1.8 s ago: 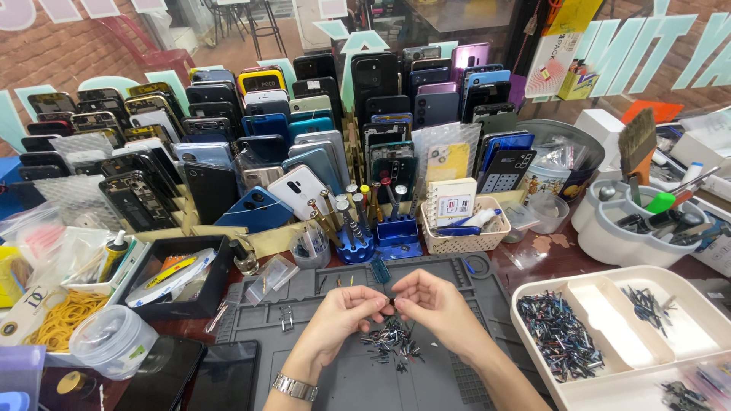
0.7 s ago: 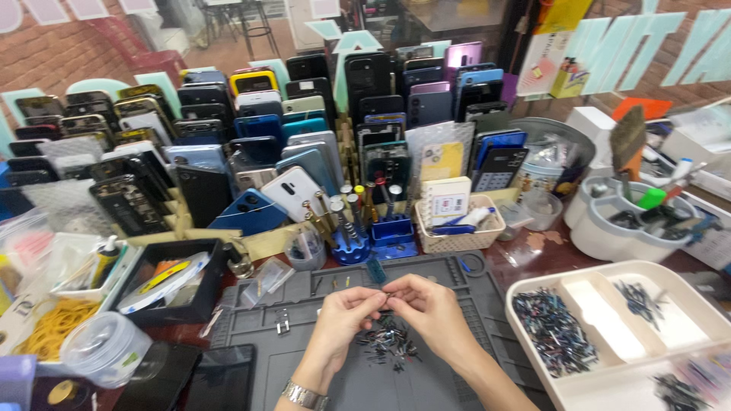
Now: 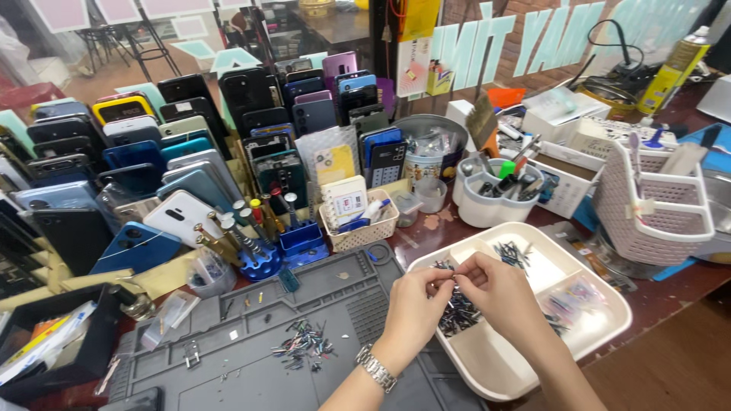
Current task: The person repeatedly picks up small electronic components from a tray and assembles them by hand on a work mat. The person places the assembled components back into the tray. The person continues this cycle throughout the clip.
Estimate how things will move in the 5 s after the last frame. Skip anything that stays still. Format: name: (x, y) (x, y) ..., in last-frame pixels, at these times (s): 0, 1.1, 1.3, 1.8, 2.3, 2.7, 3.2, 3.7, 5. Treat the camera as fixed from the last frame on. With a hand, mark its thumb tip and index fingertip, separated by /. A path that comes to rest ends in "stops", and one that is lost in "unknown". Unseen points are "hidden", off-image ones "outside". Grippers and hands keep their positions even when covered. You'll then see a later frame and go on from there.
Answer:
tiny phone button component: hidden hidden hidden hidden (299, 316) (297, 309) (295, 305) (341, 275) hidden
left hand: (450, 282)/(449, 273) (282, 316)/(284, 316) (283, 317)/(285, 318) (297, 345)/(291, 335) (296, 319)/(301, 323) (291, 314)/(300, 316) (291, 311)/(296, 306) (337, 284)/(334, 276) (356, 290)/(350, 289)
right hand: (460, 279)/(461, 275) (298, 348)/(299, 326) (301, 341)/(307, 331) (311, 318)/(309, 320) (306, 316)/(306, 316) (303, 309)/(305, 310) (298, 307)/(298, 307) (346, 274)/(344, 278) (367, 302)/(371, 288)

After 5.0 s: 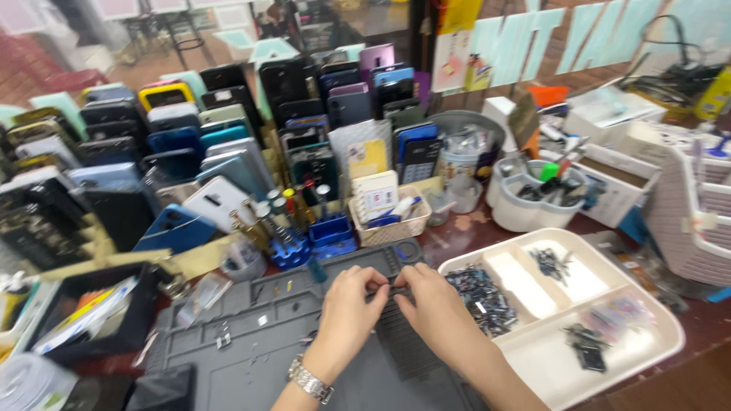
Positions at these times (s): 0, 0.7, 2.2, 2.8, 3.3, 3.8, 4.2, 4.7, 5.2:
tiny phone button component: hidden hidden (328, 306) (330, 301) (334, 297) (331, 294) (339, 291) (471, 274) hidden
left hand: (386, 287)/(381, 285) (315, 316)/(315, 314) (324, 308)/(329, 303) (325, 301)/(328, 298) (332, 299)/(332, 299) (330, 299)/(331, 296) (335, 292)/(328, 287) (466, 285)/(463, 277) (470, 296)/(467, 291)
right hand: (397, 300)/(402, 286) (330, 336)/(334, 325) (330, 310)/(335, 288) (333, 300)/(336, 281) (337, 290)/(339, 276) (337, 291)/(340, 278) (343, 285)/(343, 272) (478, 278)/(476, 269) (477, 285)/(483, 275)

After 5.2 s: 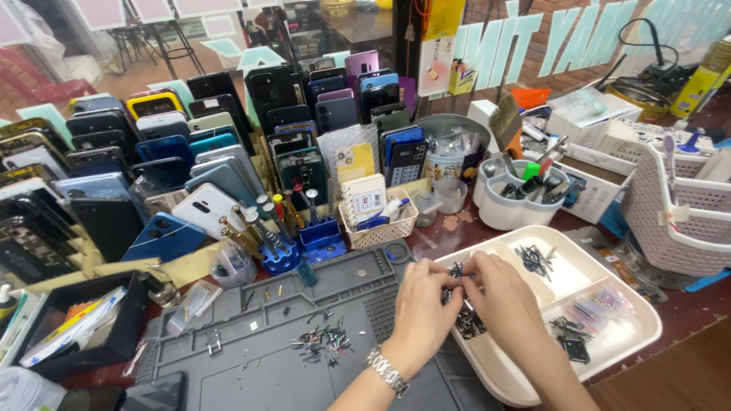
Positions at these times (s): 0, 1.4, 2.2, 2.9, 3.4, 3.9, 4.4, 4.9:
tiny phone button component: hidden (313, 305) (319, 303) (317, 299) (314, 297) (314, 297) (313, 300) (360, 275)
left hand: (458, 293)/(454, 288) (304, 293)/(313, 300) (313, 308)/(318, 309) (311, 301)/(317, 300) (311, 300)/(316, 302) (311, 304)/(318, 302) (308, 304)/(317, 307) (355, 280)/(362, 284)
right hand: (465, 282)/(471, 272) (314, 309)/(319, 313) (323, 299)/(323, 305) (323, 299)/(322, 298) (320, 299)/(318, 296) (319, 298)/(312, 291) (316, 297)/(312, 302) (366, 273)/(361, 276)

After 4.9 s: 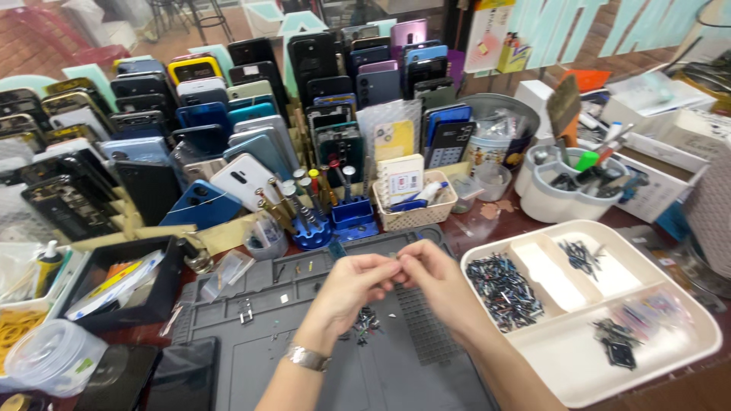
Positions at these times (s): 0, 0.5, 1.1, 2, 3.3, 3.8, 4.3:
tiny phone button component: (399, 260) (525, 258) hidden hidden hidden hidden hidden
left hand: (394, 265)/(400, 269) (521, 262)/(512, 264) (386, 226)/(435, 248) (339, 301)/(333, 297) (343, 307)/(340, 298) (339, 303)/(341, 298) (347, 314)/(341, 306)
right hand: (406, 258)/(399, 261) (536, 267)/(536, 265) (473, 276)/(472, 264) (362, 294)/(367, 288) (366, 290)/(365, 287) (364, 294)/(356, 289) (361, 308)/(355, 293)

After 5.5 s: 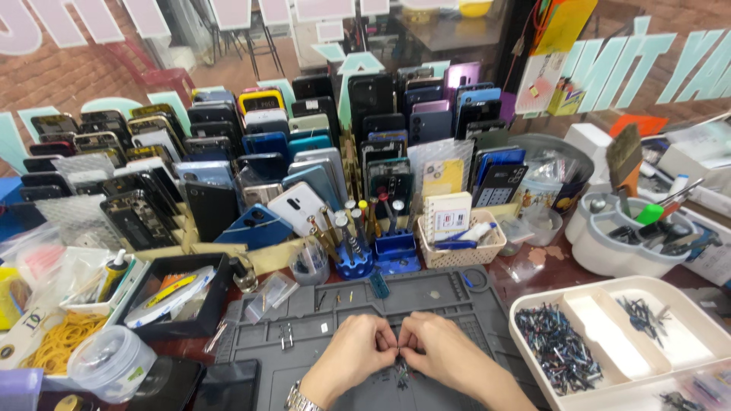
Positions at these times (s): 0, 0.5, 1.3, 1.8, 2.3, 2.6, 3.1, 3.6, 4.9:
tiny phone button component: hidden hidden (420, 295) (532, 298) (589, 338) (588, 341) hidden hidden hidden
left hand: (392, 354)/(386, 348) (393, 353)/(388, 346) (414, 299)/(417, 299) (528, 300)/(527, 301) (590, 347)/(579, 341) (583, 345)/(577, 339) (512, 330)/(504, 320) (397, 351)/(392, 340) (397, 355)/(390, 347)
right hand: (407, 357)/(414, 351) (408, 356)/(414, 348) (425, 300)/(425, 305) (536, 302)/(530, 305) (591, 345)/(595, 343) (592, 347)/(594, 344) (548, 341)/(558, 324) (411, 379)/(413, 352) (406, 346)/(405, 341)

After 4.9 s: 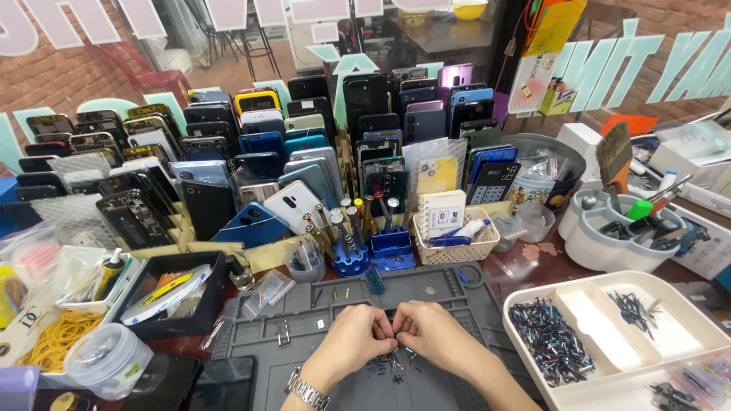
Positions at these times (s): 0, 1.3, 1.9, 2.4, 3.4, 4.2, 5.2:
tiny phone button component: hidden (389, 310) (390, 307) (391, 309) (385, 302) (420, 289) (576, 327)
left hand: (393, 346)/(386, 339) (385, 315)/(385, 311) (386, 310)/(387, 306) (388, 313)/(388, 310) (383, 302)/(385, 300) (416, 289)/(420, 291) (576, 340)/(566, 332)
right hand: (401, 337)/(400, 332) (393, 311)/(391, 313) (394, 306)/(398, 293) (395, 310)/(398, 290) (388, 313)/(390, 301) (425, 295)/(427, 290) (584, 333)/(584, 329)

